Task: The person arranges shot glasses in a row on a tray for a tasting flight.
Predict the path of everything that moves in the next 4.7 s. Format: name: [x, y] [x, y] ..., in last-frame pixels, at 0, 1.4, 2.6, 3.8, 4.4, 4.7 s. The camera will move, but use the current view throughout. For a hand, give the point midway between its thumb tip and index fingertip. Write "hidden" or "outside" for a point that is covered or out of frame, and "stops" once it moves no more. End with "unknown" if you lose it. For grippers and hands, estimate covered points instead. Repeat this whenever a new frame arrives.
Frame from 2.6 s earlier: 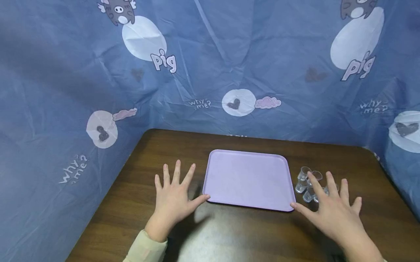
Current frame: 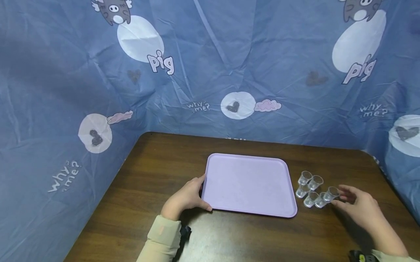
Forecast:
clear shot glass: [331, 194] [331, 194] [318, 176] [240, 174] [222, 176] [219, 176]
right hand: [327, 191] [323, 191] [308, 174] [235, 174] [219, 175] [217, 176]

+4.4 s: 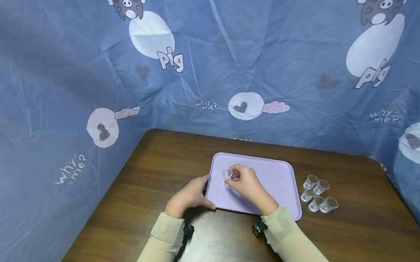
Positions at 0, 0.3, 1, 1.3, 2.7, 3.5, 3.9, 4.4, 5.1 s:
right hand: [224, 175] [221, 175] [220, 176] [220, 175] [273, 169] [311, 179] [325, 187] [325, 196] [320, 201]

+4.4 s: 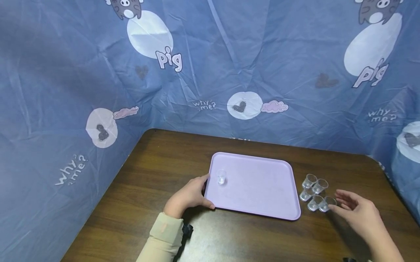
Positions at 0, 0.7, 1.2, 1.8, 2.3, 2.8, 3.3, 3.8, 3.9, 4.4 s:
clear shot glass: [327, 205] [326, 204] [327, 204] [338, 199] [332, 191] [311, 184] [291, 180] [274, 180] [271, 179] [256, 178]
right hand: [323, 195] [318, 200] [319, 200] [327, 195] [322, 188] [302, 182] [283, 180] [268, 179] [264, 178] [251, 177]

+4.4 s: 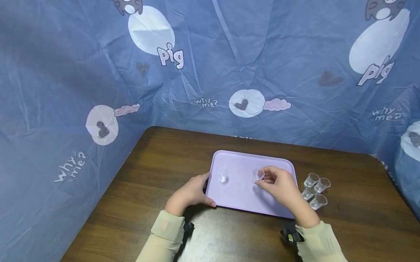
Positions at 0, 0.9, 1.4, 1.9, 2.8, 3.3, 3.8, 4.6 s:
clear shot glass: [258, 177] [238, 177] stops
right hand: [253, 176] [235, 176] [232, 175] [232, 175] [249, 171] [264, 171] [281, 174] [306, 178]

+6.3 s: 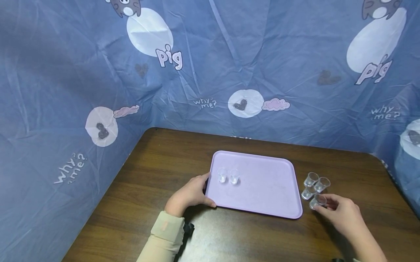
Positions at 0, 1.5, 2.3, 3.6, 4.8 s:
clear shot glass: [318, 202] [313, 197] [291, 187] [262, 179] [248, 178]
right hand: [309, 199] [304, 194] [283, 184] [256, 178] [243, 176]

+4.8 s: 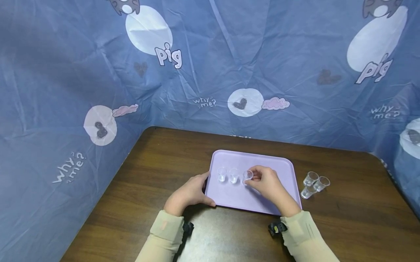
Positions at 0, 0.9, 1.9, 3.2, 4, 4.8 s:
right hand: [243, 175] [245, 175] [264, 173] [292, 175] [302, 178] [303, 185]

